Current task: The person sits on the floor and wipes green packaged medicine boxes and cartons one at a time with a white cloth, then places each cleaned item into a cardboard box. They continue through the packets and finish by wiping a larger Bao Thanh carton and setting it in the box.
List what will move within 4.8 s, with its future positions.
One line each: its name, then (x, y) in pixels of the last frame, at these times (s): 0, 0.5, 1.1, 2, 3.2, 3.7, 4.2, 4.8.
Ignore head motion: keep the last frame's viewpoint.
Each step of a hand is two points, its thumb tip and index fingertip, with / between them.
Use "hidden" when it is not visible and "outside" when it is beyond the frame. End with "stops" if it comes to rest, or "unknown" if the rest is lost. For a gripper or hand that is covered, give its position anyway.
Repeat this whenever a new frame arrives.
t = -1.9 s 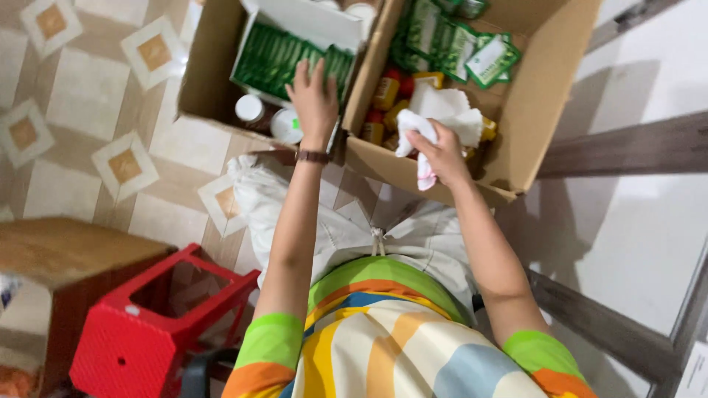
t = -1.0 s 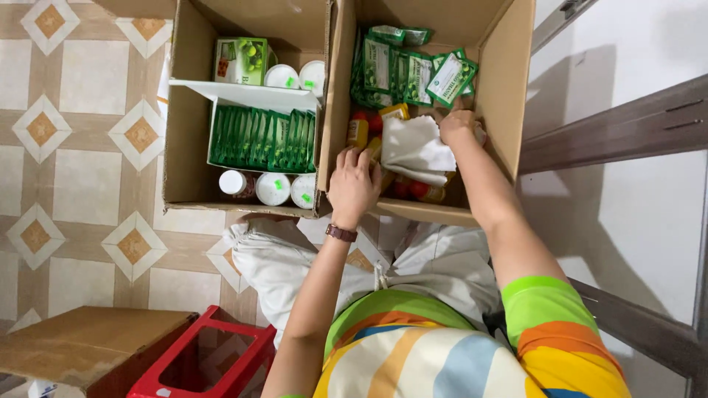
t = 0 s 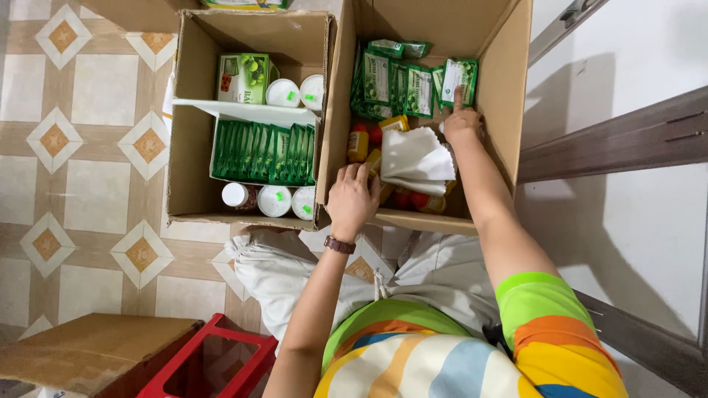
white cloth with pink trim: (445, 128) (439, 94) (393, 239) (366, 223) (345, 244) (369, 232) (393, 225) (395, 229)
green Bao Thanh packet: (458, 82) (444, 66) (335, 241) (343, 259) (362, 286) (322, 314) (312, 307) (344, 299)
left hand: (376, 178)/(368, 164) (374, 179)/(367, 168) (329, 186)/(358, 148) (348, 204)/(365, 178) (337, 228)/(367, 194) (319, 256)/(338, 191) (295, 253)/(320, 193) (344, 221)/(345, 185)
right hand: (450, 119)/(451, 96) (446, 96)/(449, 65) (411, 251)/(391, 228) (368, 231)/(368, 196) (346, 264)/(341, 232) (373, 238)/(375, 212) (389, 224)/(382, 203) (389, 244)/(396, 215)

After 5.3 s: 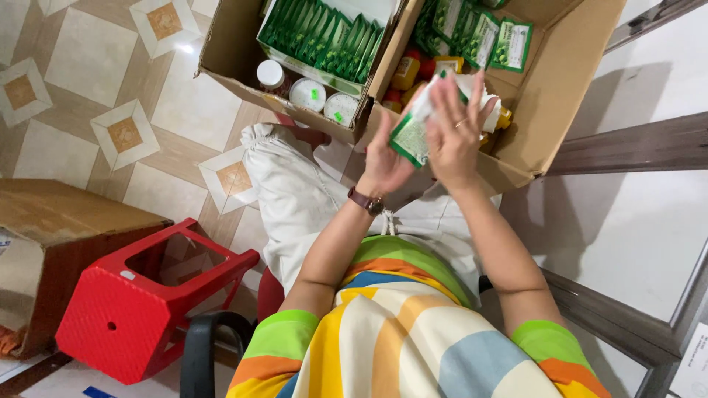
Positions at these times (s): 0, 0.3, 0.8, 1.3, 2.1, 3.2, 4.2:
white cloth with pink trim: (445, 99) (428, 104) (438, 144) (447, 156) (467, 123) stops
green Bao Thanh packet: (418, 124) (410, 113) (429, 102) (421, 115) (313, 21) (329, 20) (314, 27)
left hand: (376, 107)/(425, 95) (399, 126)/(412, 88) (401, 114)/(383, 71) (389, 111)/(389, 110) (298, 38)/(289, 33) (312, 37)/(305, 23) (304, 52)/(299, 35)
right hand: (428, 116)/(431, 83) (418, 121)/(424, 90) (446, 113)/(443, 107) (466, 102)/(452, 101) (479, 95)/(474, 95) (475, 95)/(471, 92) (472, 95)/(466, 94)

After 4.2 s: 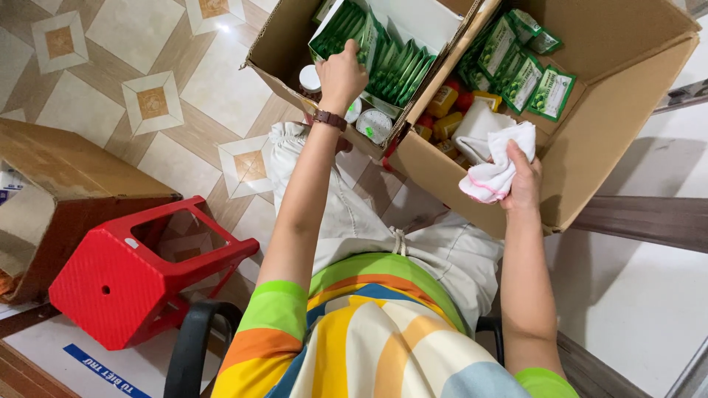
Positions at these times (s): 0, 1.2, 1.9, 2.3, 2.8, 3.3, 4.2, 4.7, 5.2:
white cloth with pink trim: (498, 165) (494, 166) (493, 168) (492, 167) (493, 168) (493, 168) (518, 168) (502, 113) (552, 141)
green Bao Thanh packet: (372, 44) (373, 54) (377, 57) (376, 51) hidden hidden hidden hidden hidden
left hand: (356, 65)/(355, 48) (358, 67)/(378, 49) (374, 63)/(377, 57) (371, 77)/(372, 75) (407, 80)/(383, 40) (409, 95)/(395, 48) (477, 139)/(478, 131) (471, 134)/(468, 129) (469, 130)/(467, 125)
right hand: (512, 143)/(505, 140) (508, 145)/(503, 140) (507, 147)/(499, 144) (505, 148)/(499, 144) (506, 148)/(500, 144) (506, 148)/(500, 142) (541, 141)/(529, 142) (520, 120)/(500, 90) (517, 115)/(513, 112)

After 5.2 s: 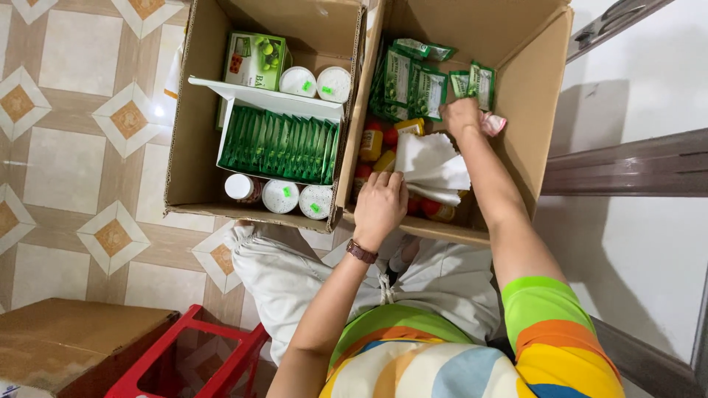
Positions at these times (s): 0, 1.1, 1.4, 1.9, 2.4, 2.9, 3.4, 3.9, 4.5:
white cloth with pink trim: (491, 124) (468, 170) (416, 242) (364, 224) (356, 207) (347, 233) (352, 272) (423, 241) (383, 228)
green Bao Thanh packet: (481, 86) (423, 135) (378, 211) (363, 233) (347, 236) (344, 260) (322, 280) (342, 245) (365, 299)
left hand: (402, 183)/(398, 178) (405, 180)/(389, 150) (384, 190)/(368, 152) (339, 200)/(374, 182) (328, 203)/(362, 186) (326, 227)/(362, 194) (297, 242)/(319, 205) (336, 222)/(317, 198) (346, 261)/(360, 212)
right hand: (449, 112)/(445, 109) (451, 157)/(458, 143) (396, 242)/(402, 223) (367, 244)/(363, 224) (364, 230)/(359, 200) (347, 267)/(345, 227) (361, 275)/(348, 274) (432, 241)/(427, 208) (384, 249)/(388, 212)

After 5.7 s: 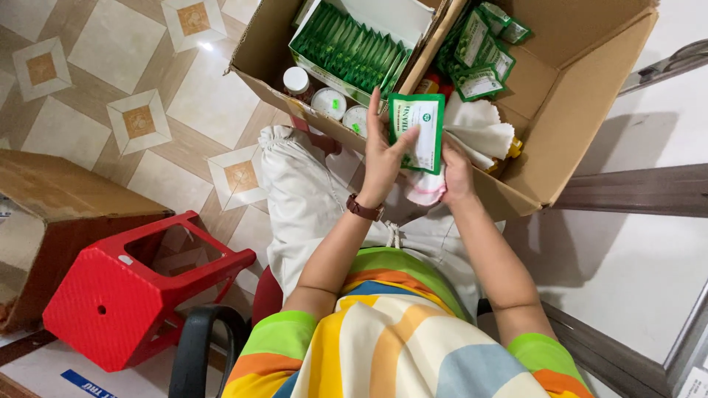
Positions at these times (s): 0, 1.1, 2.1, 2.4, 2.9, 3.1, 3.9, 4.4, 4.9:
white cloth with pink trim: (426, 186) (467, 145) (463, 146) (463, 146) (458, 143) (458, 141) (403, 89) hidden hidden
green Bao Thanh packet: (416, 133) (320, 23) (339, 40) hidden hidden hidden hidden hidden hidden
left hand: (416, 129)/(376, 88) (315, 44)/(302, 32) (336, 53)/(339, 47) (339, 61)/(345, 50) (382, 84)/(377, 71) (383, 102)/(384, 89) (359, 99)/(360, 78) (364, 98)/(361, 78) (365, 97)/(358, 71)
right hand: (443, 139)/(428, 127) (472, 117)/(467, 118) (466, 120)/(462, 120) (463, 120)/(461, 118) (462, 116)/(458, 115) (465, 115)/(456, 115) (400, 66)/(387, 62) (398, 81)/(401, 78) (389, 76)/(387, 77)

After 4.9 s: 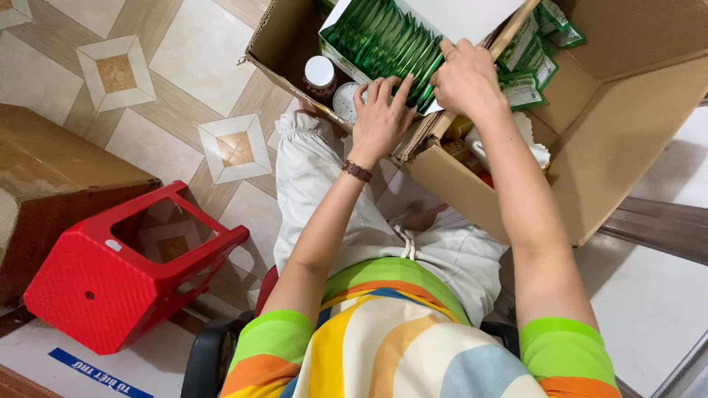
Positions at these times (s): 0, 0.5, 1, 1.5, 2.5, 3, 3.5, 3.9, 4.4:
white cloth with pink trim: hidden hidden hidden (486, 79) (479, 82) (478, 82) (461, 78) stops
left hand: (412, 108)/(410, 78) (414, 111)/(418, 94) (412, 113)/(416, 82) (414, 111)/(406, 76) (413, 109)/(403, 83) (412, 110)/(403, 83) (405, 112)/(398, 85) (392, 106)/(379, 64) (390, 84)/(375, 68)
right hand: (441, 85)/(436, 85) (437, 85)/(419, 74) (440, 84)/(423, 69) (436, 86)/(412, 75) (425, 87)/(398, 65) (421, 88)/(407, 68) (407, 85)/(375, 52) (406, 80)/(394, 60) (399, 79)/(387, 45)

